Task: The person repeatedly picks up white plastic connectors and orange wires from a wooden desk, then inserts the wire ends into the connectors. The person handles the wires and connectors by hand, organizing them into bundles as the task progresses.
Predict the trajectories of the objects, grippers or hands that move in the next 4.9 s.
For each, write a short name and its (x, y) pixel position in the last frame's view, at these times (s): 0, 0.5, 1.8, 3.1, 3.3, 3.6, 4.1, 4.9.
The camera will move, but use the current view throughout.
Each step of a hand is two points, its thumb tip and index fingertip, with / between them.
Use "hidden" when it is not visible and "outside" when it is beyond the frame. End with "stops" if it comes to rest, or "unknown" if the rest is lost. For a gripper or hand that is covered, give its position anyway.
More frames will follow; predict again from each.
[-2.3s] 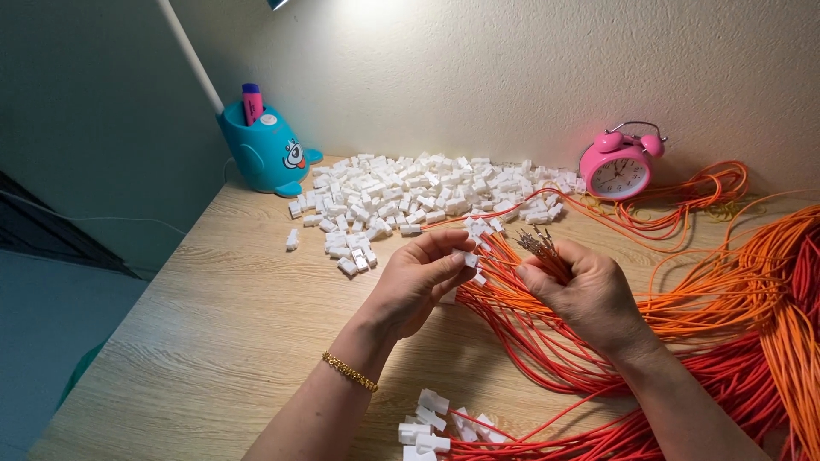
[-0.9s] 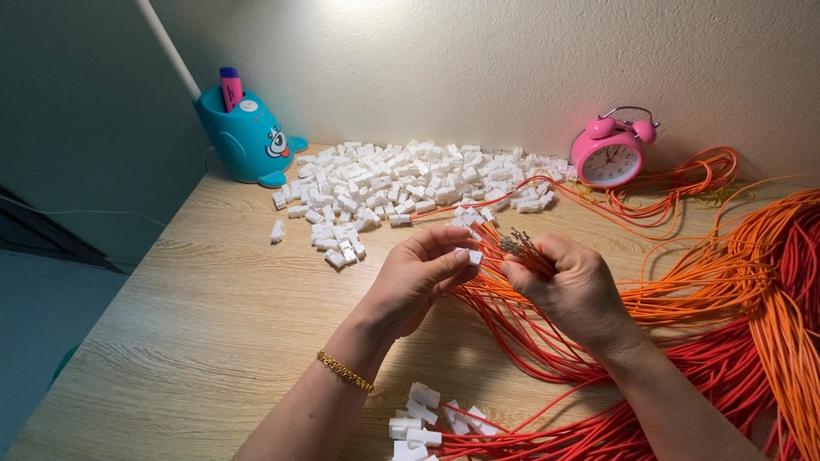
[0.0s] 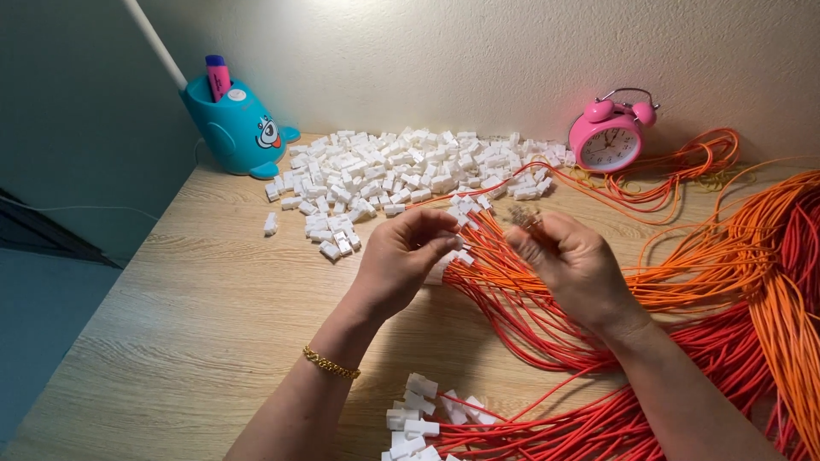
bunch of orange wires with metal terminals: (533, 228) (567, 201) (546, 211) (520, 228) (521, 228) (522, 230) (531, 227) (537, 216)
white connector on red wire: (457, 242) hidden hidden (443, 251) (443, 251) (443, 251) (443, 251) hidden
left hand: (459, 241)/(458, 223) (465, 292)/(477, 265) (483, 239)/(483, 229) (442, 369)/(441, 360) (479, 392)/(460, 377) (552, 418)/(523, 412) (515, 404)/(530, 395) (451, 220)/(459, 206)
right hand: (512, 231)/(513, 244) (549, 207)/(543, 233) (525, 224)/(522, 245) (507, 251)/(505, 250) (508, 251)/(507, 251) (507, 251)/(507, 251) (516, 243)/(508, 244) (518, 229)/(518, 234)

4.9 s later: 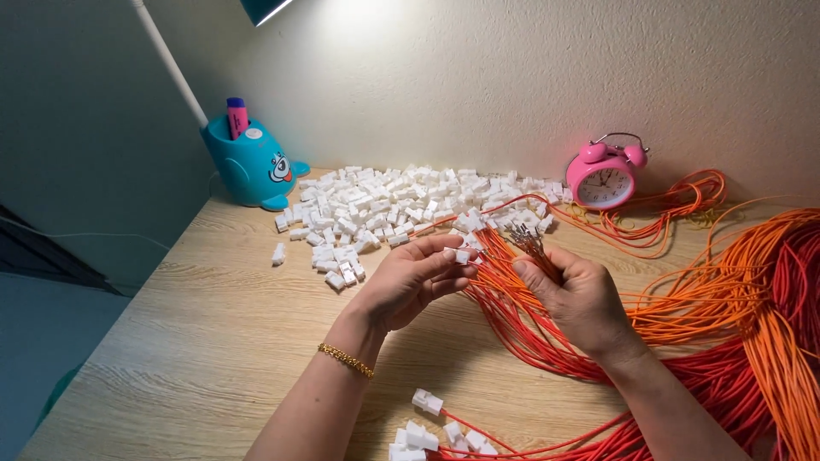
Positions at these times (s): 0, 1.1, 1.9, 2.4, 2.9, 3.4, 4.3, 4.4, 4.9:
bunch of orange wires with metal terminals: (536, 252) (528, 266) (522, 270) (550, 245) (525, 257) (534, 249) (536, 246) (533, 246) (545, 254)
white connector on red wire: (427, 402) (427, 402) (427, 402) (427, 402) (427, 402) (427, 402) (431, 397) (429, 392) (464, 277)
white connector on red wire: (457, 256) (474, 264) (483, 271) (462, 260) hidden hidden (463, 286) (463, 286) hidden
left hand: (453, 255)/(461, 242) (467, 256)/(476, 248) (478, 264)/(484, 256) (464, 257)/(466, 245) (497, 263)/(494, 247) (493, 264)/(490, 259) (426, 412)/(436, 383) (428, 413)/(436, 389) (468, 288)/(465, 270)
right hand: (517, 265)/(517, 270) (517, 279)/(522, 279) (517, 286)/(520, 287) (529, 245)/(530, 258) (508, 272)/(520, 299) (513, 266)/(512, 280) (518, 261)/(529, 287) (519, 262)/(529, 287) (517, 270)/(521, 273)

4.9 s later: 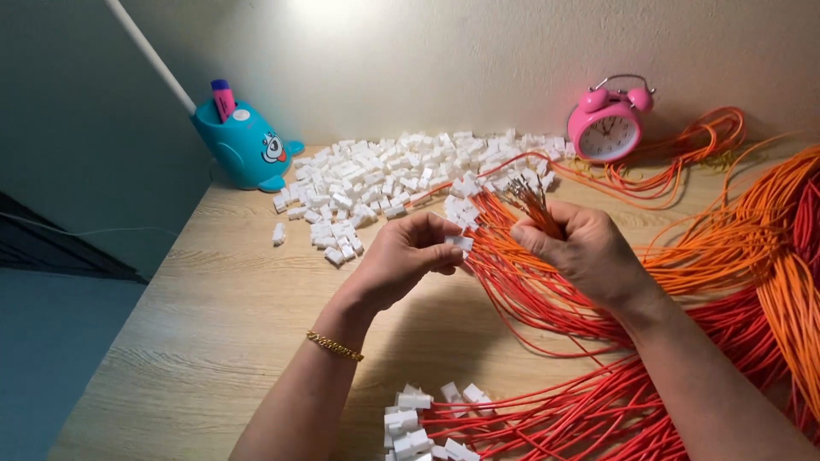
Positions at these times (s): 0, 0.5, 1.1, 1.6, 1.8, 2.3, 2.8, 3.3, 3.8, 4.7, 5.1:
bunch of orange wires with metal terminals: (539, 214) (533, 226) (523, 234) (522, 232) (521, 230) (523, 229) (523, 232) (516, 235) (520, 235) (516, 234) (556, 192)
white connector on red wire: (460, 243) (465, 242) (470, 245) (471, 242) (472, 241) (473, 242) (470, 245) (470, 244) (475, 247) (479, 245) (459, 255)
left hand: (464, 255)/(461, 237) (462, 243)/(464, 231) (463, 245)/(469, 233) (464, 242)/(468, 230) (465, 242)/(470, 231) (469, 243)/(473, 233) (467, 247)/(472, 234) (465, 243)/(469, 234) (469, 246)/(473, 236) (474, 246)/(476, 236) (473, 277)/(476, 250)
right hand: (511, 232)/(516, 235) (514, 249)/(515, 246) (514, 252)/(529, 258) (512, 250)/(525, 258) (512, 248)/(523, 257) (512, 246)/(528, 259) (514, 250)/(527, 256) (513, 248)/(522, 251) (516, 252)/(521, 255) (508, 243)/(511, 248) (531, 200)/(529, 210)

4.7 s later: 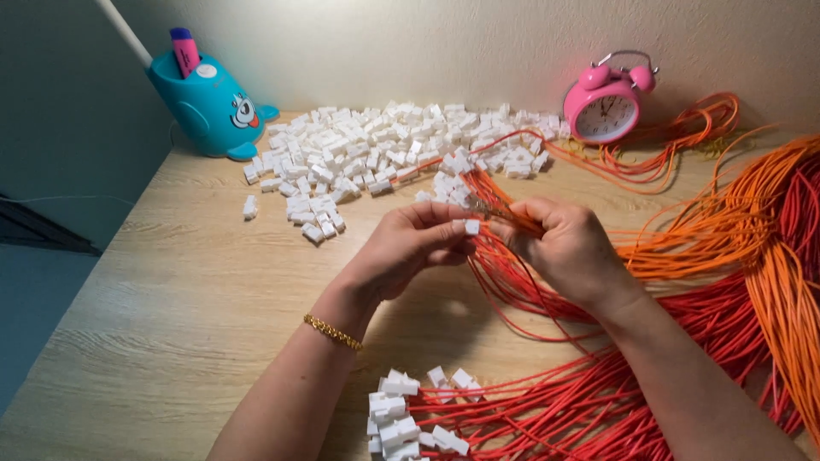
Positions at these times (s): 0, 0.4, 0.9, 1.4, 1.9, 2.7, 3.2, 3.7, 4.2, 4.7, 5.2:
bunch of orange wires with metal terminals: (510, 215) (557, 171) (529, 176) (527, 188) (501, 201) (532, 190) (539, 198) (535, 199) (527, 203) (525, 204) (519, 209)
white connector on red wire: (470, 227) (448, 237) (441, 256) stops
white connector on red wire: hidden hidden hidden hidden (453, 203) (455, 212) (451, 210) (452, 210) (462, 218) stops
left hand: (465, 227)/(466, 217) (462, 260)/(465, 231) (424, 396)/(413, 371) (434, 297)/(437, 298) (462, 202)/(465, 196) (444, 196)/(463, 199) (437, 195)/(455, 198) (439, 192)/(455, 200) (453, 199)/(465, 207) stops
right hand: (500, 225)/(504, 230) (530, 179)/(526, 190) (521, 195)/(525, 210) (515, 202)/(519, 219) (496, 218)/(501, 237) (507, 213)/(511, 220) (515, 227)/(520, 221) (514, 227)/(516, 218) (510, 225)/(513, 218) (507, 226)/(509, 222) (503, 228)/(504, 228)

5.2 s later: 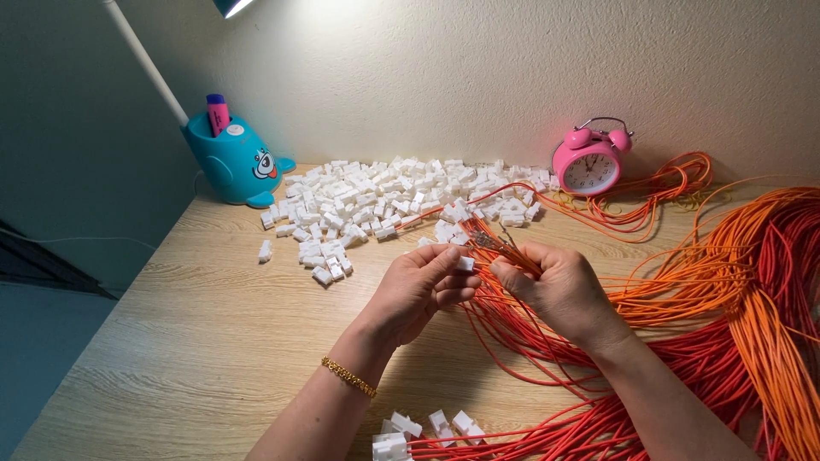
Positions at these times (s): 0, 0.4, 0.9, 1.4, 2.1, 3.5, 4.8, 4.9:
bunch of orange wires with metal terminals: (512, 255) (509, 256) (504, 245) (511, 248) (514, 238) (512, 247) (513, 253) (515, 254)
white connector on red wire: (464, 264) (469, 266) (453, 251) hidden hidden hidden hidden hidden
white connector on red wire: hidden hidden hidden hidden hidden (428, 260) (444, 255) (448, 257)
left hand: (456, 247)/(464, 252) (462, 251)/(469, 253) (468, 254)/(461, 235) (460, 245)/(461, 250) (457, 438)/(446, 430) (425, 259)/(435, 247) (440, 253)/(442, 223) (443, 254)/(445, 225)
right hand: (498, 272)/(500, 272) (500, 270)/(506, 278) (493, 263)/(494, 271) (491, 259)/(495, 261) (505, 256)/(507, 260) (503, 258)/(500, 268) (503, 267)/(507, 271) (501, 267)/(505, 272)

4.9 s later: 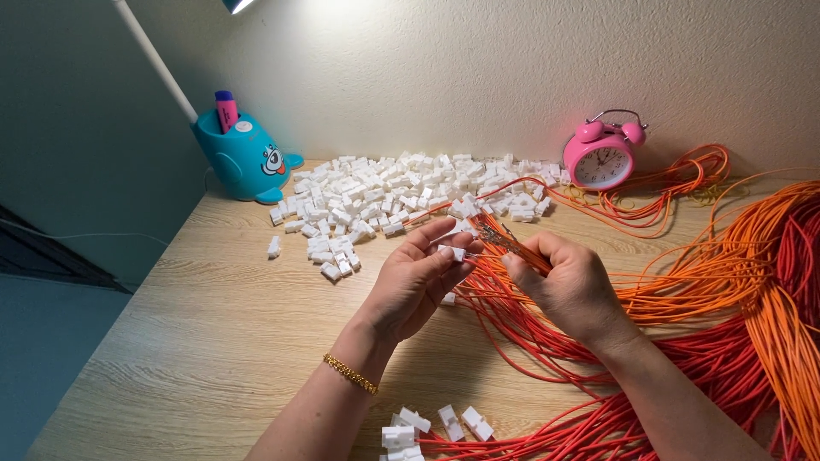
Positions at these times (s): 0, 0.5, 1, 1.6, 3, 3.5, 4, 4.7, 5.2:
bunch of orange wires with metal terminals: (523, 250) (511, 256) (509, 256) (509, 256) (511, 260) (510, 263) (510, 261) (504, 264) (500, 266)
left hand: (450, 251)/(452, 221) (456, 254)/(457, 228) (461, 253)/(463, 236) (461, 254)/(464, 239) (462, 255)/(463, 241) (464, 258)/(464, 244) (467, 259)/(465, 245) (470, 261)/(467, 248) (474, 264)/(469, 248)
right hand: (509, 263)/(513, 268) (503, 268)/(504, 272) (499, 265)/(502, 265) (498, 263)/(496, 263) (502, 272)/(507, 279) (500, 276)/(509, 282) (499, 276)/(509, 282) (495, 276)/(500, 276) (491, 274)/(491, 273)

